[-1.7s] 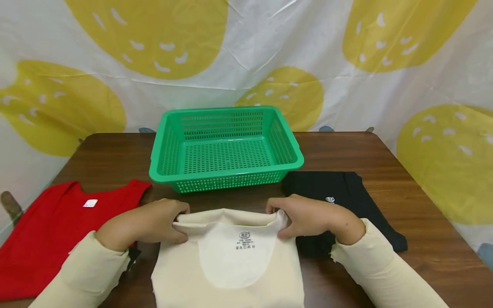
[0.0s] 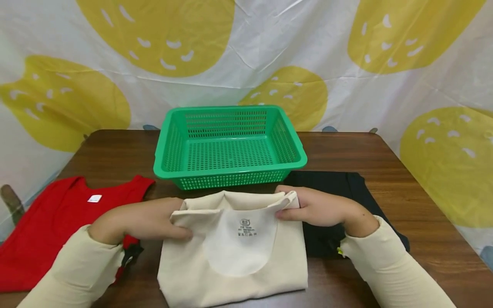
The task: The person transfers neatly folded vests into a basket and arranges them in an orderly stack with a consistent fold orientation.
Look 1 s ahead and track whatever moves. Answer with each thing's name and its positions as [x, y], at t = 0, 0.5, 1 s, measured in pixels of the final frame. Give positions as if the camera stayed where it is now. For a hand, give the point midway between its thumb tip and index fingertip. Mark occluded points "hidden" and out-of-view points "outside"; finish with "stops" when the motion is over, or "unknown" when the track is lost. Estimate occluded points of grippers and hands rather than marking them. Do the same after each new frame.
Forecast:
cream folded vest: [233, 246] [236, 220] [238, 203]
left hand: [197, 223] [199, 201] [197, 176]
right hand: [270, 209] [273, 188] [279, 170]

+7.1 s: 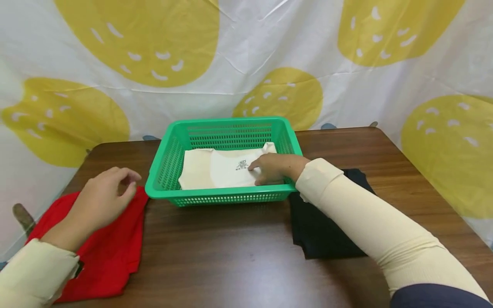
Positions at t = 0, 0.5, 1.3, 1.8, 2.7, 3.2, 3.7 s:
red folded vest: [99, 248] [93, 255] [98, 272] [112, 278] [128, 269] [133, 267] [141, 281]
left hand: [144, 181] [140, 204] [155, 230] [167, 236] [184, 254] [194, 264] [175, 240]
right hand: [247, 175] [247, 175] [247, 174] [246, 175] [246, 174] [246, 174] [232, 164]

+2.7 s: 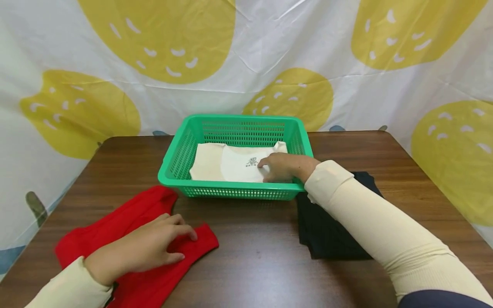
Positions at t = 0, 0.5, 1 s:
red folded vest: [139, 251] [143, 250] [150, 263]
left hand: [191, 243] [199, 252] [183, 228]
right hand: [255, 172] [255, 172] [242, 160]

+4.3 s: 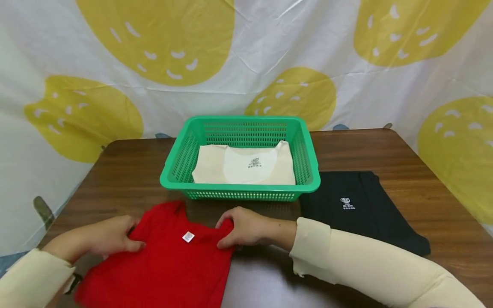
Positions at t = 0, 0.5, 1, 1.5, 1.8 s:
red folded vest: [163, 264] [188, 268] [209, 261] [224, 235] [236, 220]
left hand: [149, 239] [157, 253] [173, 244] [183, 226] [193, 210]
right hand: [216, 233] [236, 235] [247, 216] [264, 195] [279, 180]

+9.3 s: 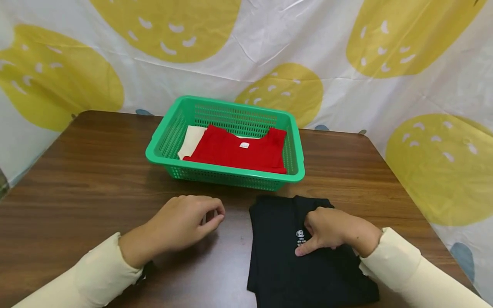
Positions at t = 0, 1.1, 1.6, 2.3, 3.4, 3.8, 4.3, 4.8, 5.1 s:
black folded vest: [306, 254] [265, 256] [261, 255] [256, 253] stops
left hand: [221, 216] [218, 212] [218, 213] [219, 220] [218, 226] stops
right hand: [299, 240] [262, 241] [255, 238] stops

